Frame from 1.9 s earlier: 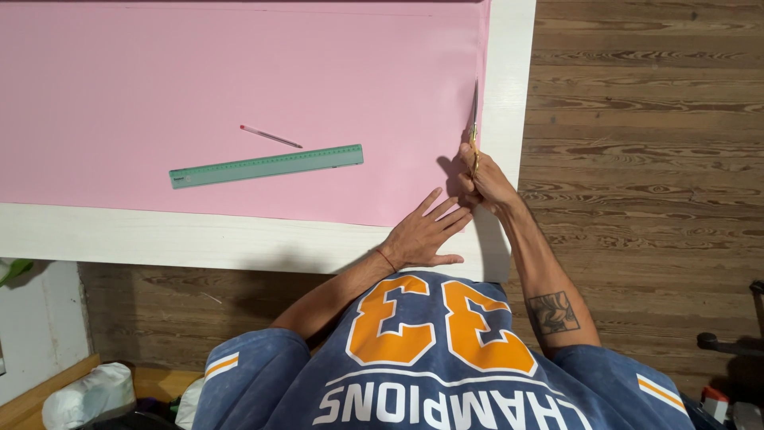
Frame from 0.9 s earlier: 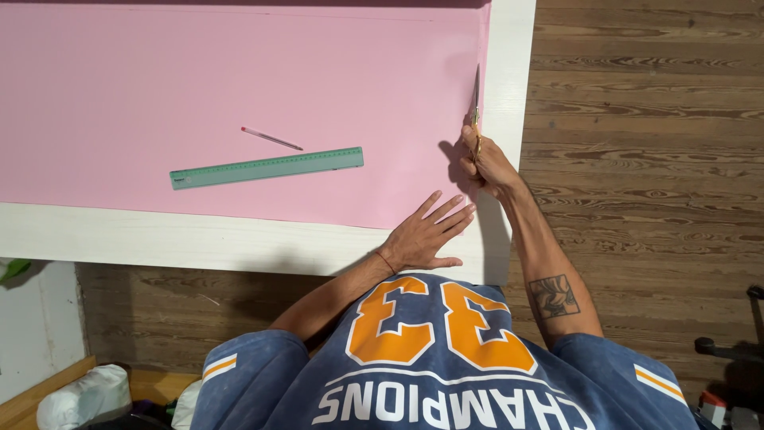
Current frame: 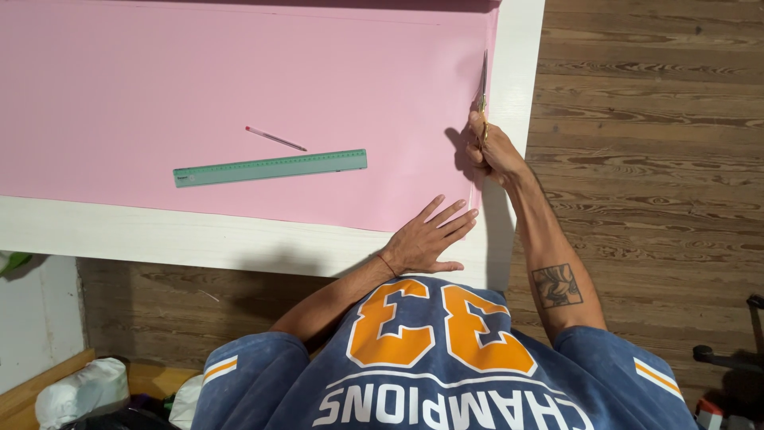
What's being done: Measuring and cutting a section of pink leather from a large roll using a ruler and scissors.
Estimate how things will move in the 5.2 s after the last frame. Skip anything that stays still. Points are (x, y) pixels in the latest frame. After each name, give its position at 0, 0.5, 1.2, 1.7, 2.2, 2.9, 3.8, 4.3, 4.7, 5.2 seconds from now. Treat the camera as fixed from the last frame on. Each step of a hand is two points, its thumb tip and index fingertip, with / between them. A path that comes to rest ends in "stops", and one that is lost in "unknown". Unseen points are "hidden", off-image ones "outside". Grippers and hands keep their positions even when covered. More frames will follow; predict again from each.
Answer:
gold-handled scissors: (482, 102) (483, 91) (484, 83) (481, 70) (485, 63) (486, 60) (473, 47) (418, 115) (413, 143) (404, 118)
thin pink leather strip: (476, 196) (476, 196) (476, 196) (476, 196) (476, 196) (476, 196) (476, 196) (476, 196) (478, 159) (569, 156)
left hand: (463, 266)/(472, 222) (463, 267)/(471, 223) (464, 268)/(472, 223) (462, 271)/(472, 222) (461, 270)/(472, 223) (462, 272)/(473, 223) (461, 269)/(467, 226) (467, 255)/(463, 250) (473, 247)/(478, 240) (477, 172)/(477, 169)
right hand: (476, 109)/(477, 138) (482, 93)/(475, 126) (479, 90)/(478, 123) (480, 74)/(481, 110) (487, 62)/(488, 114) (484, 59)/(485, 109) (469, 47)/(457, 77) (423, 148)/(434, 131) (433, 166)/(425, 144) (569, 142)/(560, 133)

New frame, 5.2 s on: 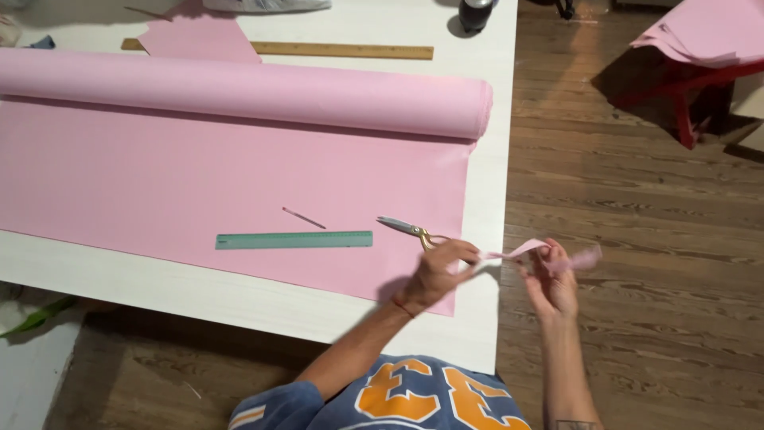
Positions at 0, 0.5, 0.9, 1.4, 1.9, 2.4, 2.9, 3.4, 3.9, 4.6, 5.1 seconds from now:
gold-handled scissors: (420, 232) (420, 232) (420, 232) (420, 232) (420, 232) (406, 206) (389, 206) (388, 207) (393, 210) (400, 224) (391, 201)
green plastic ruler: (295, 240) (295, 240) (295, 240) (295, 240) (295, 240) (295, 240) (295, 240) (295, 240) (295, 240) (294, 215) (304, 231)
thin pink leather strip: (537, 246) (541, 297) (514, 272) hidden hidden hidden hidden hidden hidden hidden hidden
left hand: (477, 266)/(477, 262) (504, 327)/(501, 314) (484, 329)/(477, 313) (476, 332)/(468, 317) (470, 291)/(470, 277) (424, 228)/(416, 200) (400, 232)/(398, 205) (398, 230)/(396, 206) (405, 232)/(405, 210) (313, 226)/(322, 200) (335, 248)/(345, 227)
right hand: (559, 248)/(551, 240) (540, 308)/(542, 307) (506, 273)/(507, 271) (497, 218)/(505, 205) (537, 287)/(534, 285) (520, 219)/(522, 217) (446, 170)/(455, 145) (515, 188)/(535, 169) (533, 215)/(539, 214) (414, 260)/(407, 246) (419, 226)/(411, 216)

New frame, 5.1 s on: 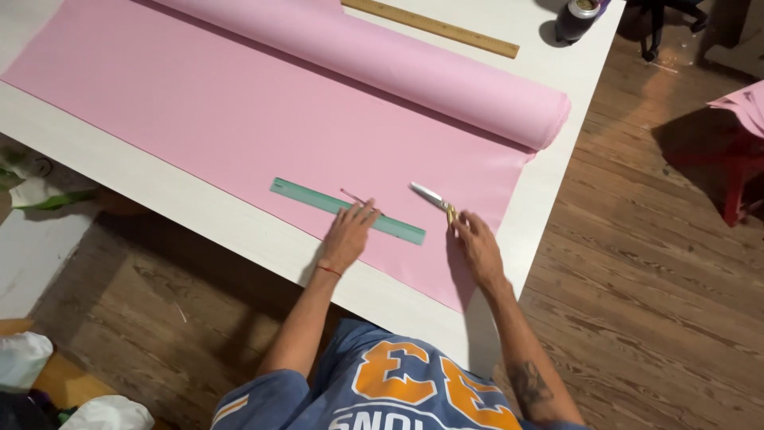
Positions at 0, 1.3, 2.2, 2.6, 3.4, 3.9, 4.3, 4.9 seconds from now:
gold-handled scissors: (446, 205) (417, 135) stops
green plastic ruler: (349, 211) (334, 224) (374, 231) (377, 231) (378, 234) (377, 233) (378, 237) (365, 237)
clear pen with red end: (361, 201) (432, 247) (435, 277) (444, 277) (444, 278) (442, 277) (442, 286) (426, 241)
left hand: (363, 230)/(380, 212) (324, 245)/(320, 215) (335, 251)/(336, 228) (334, 248)/(335, 226) (333, 245)/(336, 227) (334, 244)/(336, 226) (339, 246)/(342, 228) (347, 261)/(350, 233)
right hand: (456, 234)/(450, 220) (441, 261)/(457, 258) (437, 283)/(451, 274) (438, 278)/(451, 272) (440, 277)/(454, 271) (440, 276)/(454, 269) (448, 283)/(460, 275) (470, 250)/(441, 234)

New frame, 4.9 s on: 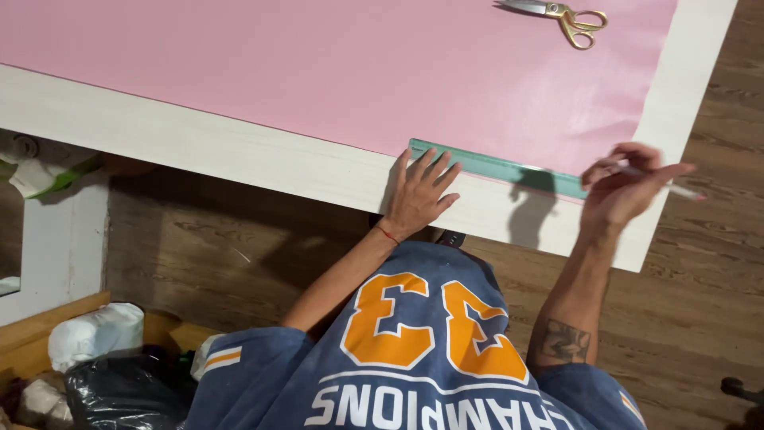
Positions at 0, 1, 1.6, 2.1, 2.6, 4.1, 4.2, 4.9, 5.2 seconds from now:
green plastic ruler: (500, 170) (505, 162) (503, 161) (500, 162) (500, 162) (497, 188) (493, 193) (492, 202) (497, 206)
clear pen with red end: (659, 182) (612, 218) (606, 220) (622, 228) (644, 237) (582, 234) (577, 238) (548, 243) (549, 248)
left hand: (460, 196)/(459, 162) (409, 175)/(400, 144) (407, 172)/(399, 141) (398, 164)/(382, 131) (367, 151)/(369, 149) (478, 184)/(556, 199) (474, 180)/(544, 203) (473, 181)/(532, 212) (476, 183)/(533, 216)
right hand: (687, 174)/(621, 153) (590, 185)/(610, 173) (587, 186)/(607, 174) (627, 195)/(630, 181) (657, 209)/(666, 211) (587, 219)/(589, 225) (585, 223)/(584, 227) (555, 230)/(557, 233) (556, 236)/(556, 239)

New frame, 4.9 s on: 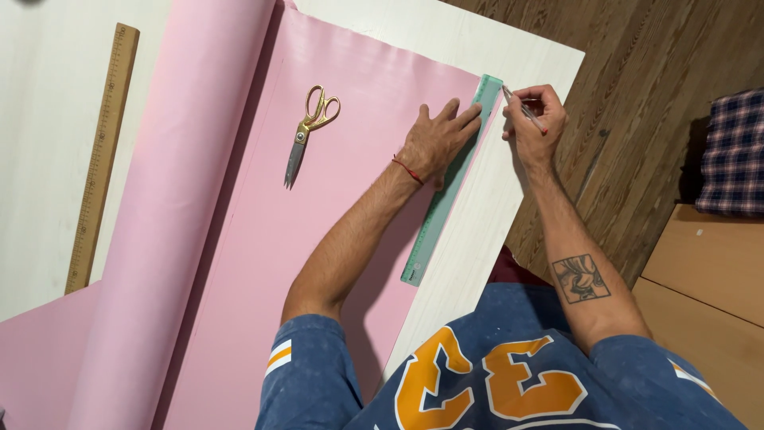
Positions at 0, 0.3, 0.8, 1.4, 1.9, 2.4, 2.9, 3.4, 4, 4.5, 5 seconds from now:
gold-handled scissors: (304, 129) (304, 129) (304, 129) (304, 129) (304, 129) (304, 129) (304, 129) (304, 129) (354, 76) (370, 130) (358, 135)
green plastic ruler: (451, 180) (456, 179) (448, 182) (440, 183) (433, 193) (432, 191) (378, 225) (346, 262) (346, 262) (337, 298) (382, 324)
clear pen with red end: (524, 110) (531, 109) (515, 113) (465, 224) (431, 306) (466, 261) (534, 216) (440, 184) (470, 68) (468, 48) (381, 129)
left hand: (430, 174)/(482, 113) (434, 172)/(488, 113) (436, 160)/(479, 117) (428, 193)/(460, 123) (422, 206)/(451, 137) (420, 205)/(459, 132) (357, 208)/(394, 139) (313, 161)/(307, 134) (357, 84)/(355, 78) (350, 257)/(314, 261) (404, 289)/(381, 290)
right hand: (510, 97)/(515, 95) (519, 96)/(523, 96) (504, 101)/(510, 100) (451, 218)/(454, 215) (425, 307)/(423, 299) (449, 260)/(449, 252) (521, 212)/(521, 203) (449, 196)/(436, 182) (494, 79)/(493, 80) (484, 89)/(503, 59) (409, 159)/(380, 132)

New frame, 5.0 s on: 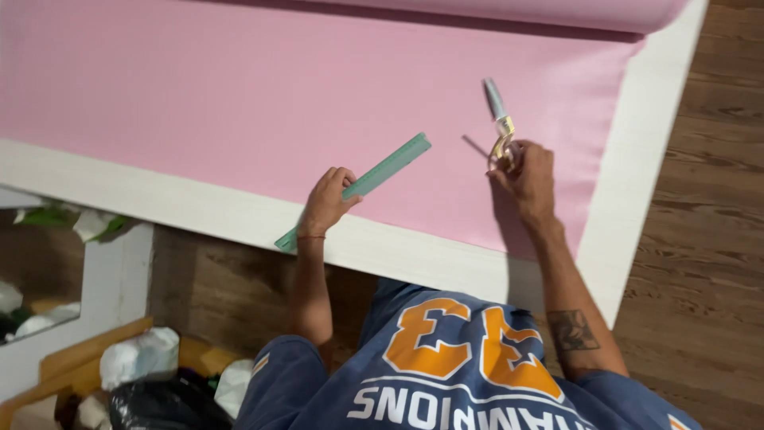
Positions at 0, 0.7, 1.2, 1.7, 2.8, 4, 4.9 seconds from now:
gold-handled scissors: (504, 127) (472, 118) stops
green plastic ruler: (353, 192) (452, 211) (703, 189) (738, 208) (617, 236) (718, 213) (715, 210)
clear pen with red end: (511, 146) (543, 178) (675, 274) (663, 280) outside (671, 291) (671, 294)
left hand: (360, 205)/(353, 184) (441, 207)/(429, 161) (645, 179)/(660, 139) (647, 214)/(666, 139) (555, 222)/(563, 205) (635, 246)/(658, 167) (634, 248)/(657, 170)
right hand: (485, 177)/(509, 145) (509, 211)/(536, 205) (612, 300)/(662, 277) (608, 288)/(659, 277) (704, 299)/(736, 311) (609, 304)/(676, 280) (611, 298)/(675, 280)

